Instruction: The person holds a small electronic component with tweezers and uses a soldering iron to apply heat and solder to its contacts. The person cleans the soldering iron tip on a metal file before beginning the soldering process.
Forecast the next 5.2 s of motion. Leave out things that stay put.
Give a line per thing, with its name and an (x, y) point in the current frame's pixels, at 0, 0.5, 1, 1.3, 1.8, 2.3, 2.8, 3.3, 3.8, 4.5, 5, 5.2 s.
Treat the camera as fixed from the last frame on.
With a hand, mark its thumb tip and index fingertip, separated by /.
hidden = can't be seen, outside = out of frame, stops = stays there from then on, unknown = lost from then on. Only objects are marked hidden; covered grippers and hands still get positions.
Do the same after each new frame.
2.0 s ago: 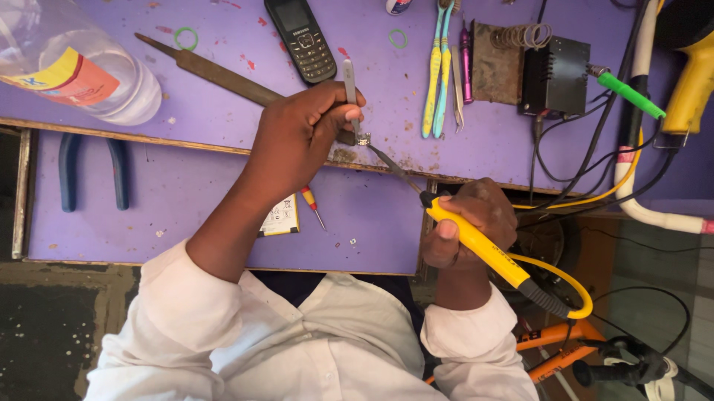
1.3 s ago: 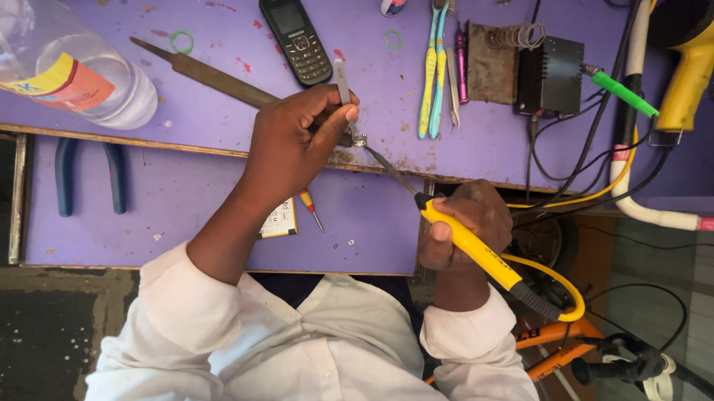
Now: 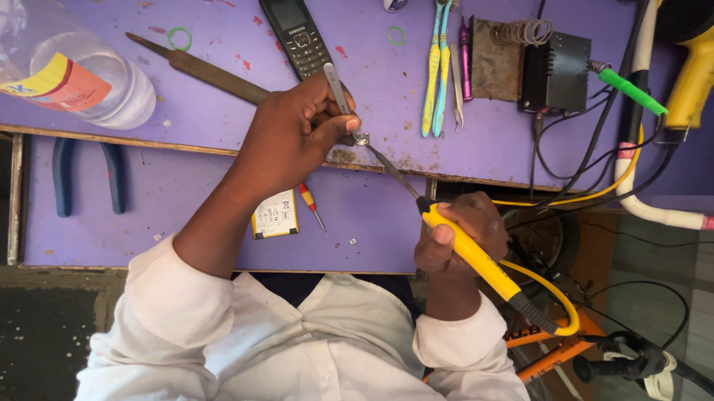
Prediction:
yellow soldering iron: (462, 243) (459, 245) (457, 239) (453, 239) (458, 245) (443, 252) (451, 243) (446, 250) (451, 246) (445, 258) (422, 269) (420, 268)
right hand: (441, 225)/(449, 206) (439, 225)/(447, 206) (426, 219)/(427, 202) (417, 218)/(432, 199) (432, 226)/(442, 206) (413, 229)/(428, 210) (415, 219)/(427, 203) (414, 227)/(428, 209) (417, 222)/(431, 206) (419, 240)/(432, 218) (402, 252)/(421, 233) (402, 250)/(418, 232)

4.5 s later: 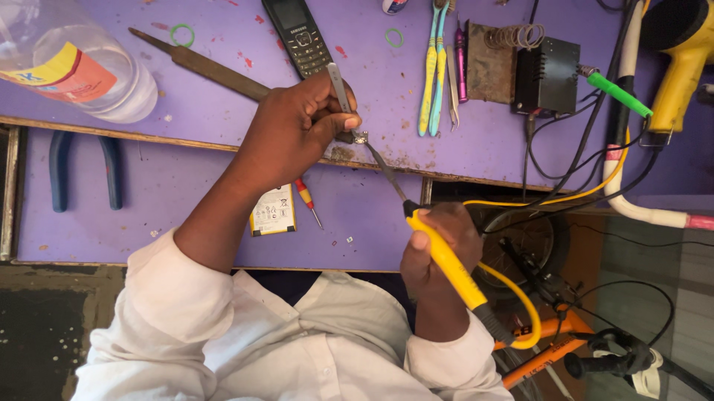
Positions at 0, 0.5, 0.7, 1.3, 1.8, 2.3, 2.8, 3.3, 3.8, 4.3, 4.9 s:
yellow soldering iron: (441, 252) (418, 263) (417, 262) (414, 264) (407, 263) (421, 265) (458, 248) (445, 240) (446, 234) (452, 227) (460, 214)
right hand: (416, 234)/(428, 213) (400, 247)/(417, 228) (399, 244)/(415, 227) (395, 245)/(412, 230) (383, 245)/(401, 229) (407, 248)/(422, 234) (425, 236)/(453, 214) (409, 218)/(431, 203) (408, 210)/(431, 198) (412, 204)/(433, 191) (415, 190)/(434, 179)

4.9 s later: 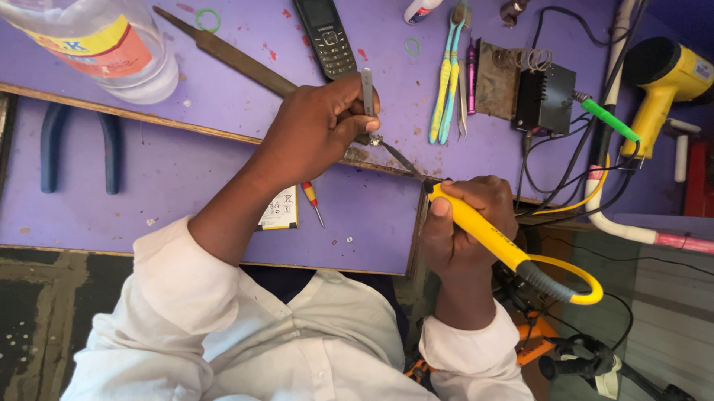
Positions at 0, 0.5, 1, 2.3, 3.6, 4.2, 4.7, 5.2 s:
yellow soldering iron: (474, 222) (465, 212) (482, 193) (491, 197) stops
right hand: (434, 196)/(450, 187) (420, 184)/(437, 181) (435, 168)/(449, 170) (445, 179)/(455, 172) (448, 177)/(458, 169) stops

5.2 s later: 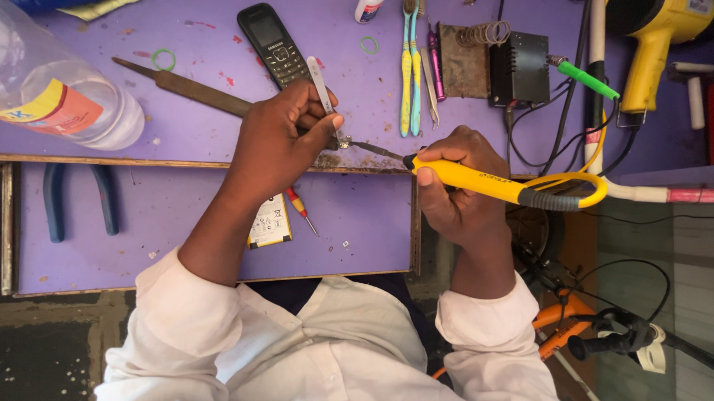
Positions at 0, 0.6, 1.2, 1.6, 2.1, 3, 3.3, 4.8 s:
yellow soldering iron: (465, 177) (464, 176) (463, 177) (467, 175) (473, 168) (470, 176) (466, 181) (458, 143)
right hand: (417, 168)/(429, 155) (417, 167)/(429, 154) (414, 169)/(425, 157) (419, 173)/(425, 158) (432, 165)/(435, 152) (425, 172)/(431, 158) (417, 177)/(425, 162) (406, 149)/(413, 138)

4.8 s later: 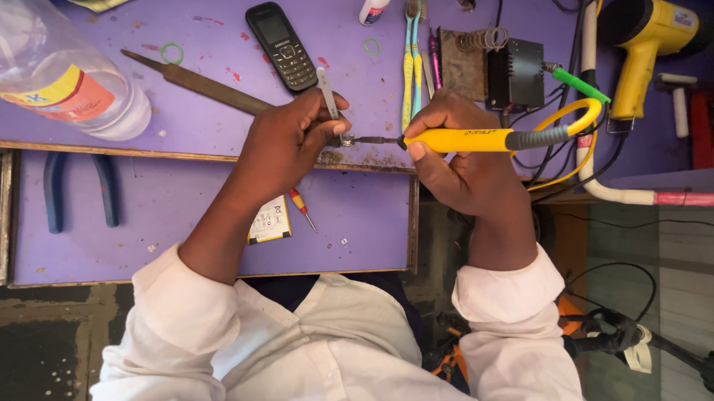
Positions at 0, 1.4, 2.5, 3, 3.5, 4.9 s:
yellow soldering iron: (460, 140) (460, 138) (458, 139) (458, 140) (480, 177) (453, 205)
left hand: (345, 124)/(341, 108) (332, 130)/(335, 120) (339, 112)/(340, 103) (335, 113)/(342, 99) stops
right hand: (410, 145)/(416, 135) (412, 146)/(417, 134) (409, 145)/(417, 134) (409, 146)/(417, 136) (430, 169)/(437, 155) (406, 184)/(425, 176)

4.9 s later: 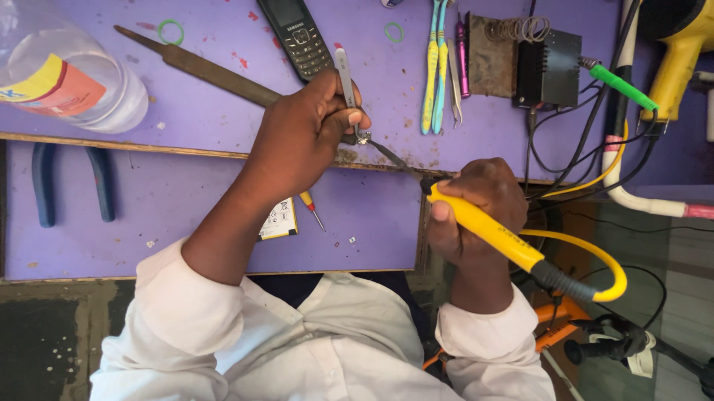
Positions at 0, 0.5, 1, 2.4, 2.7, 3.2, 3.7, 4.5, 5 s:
yellow soldering iron: (480, 222) (498, 181) (501, 176) (477, 207) (475, 202) (481, 195) (476, 225) (495, 193) (494, 195)
right hand: (430, 197)/(449, 186) (447, 155)/(461, 155) (454, 153)/(463, 156) (431, 179)/(449, 173) (432, 175)/(449, 169) (443, 169)/(450, 166) (435, 194)/(449, 186) (453, 171)/(457, 167) (454, 173)/(457, 166)

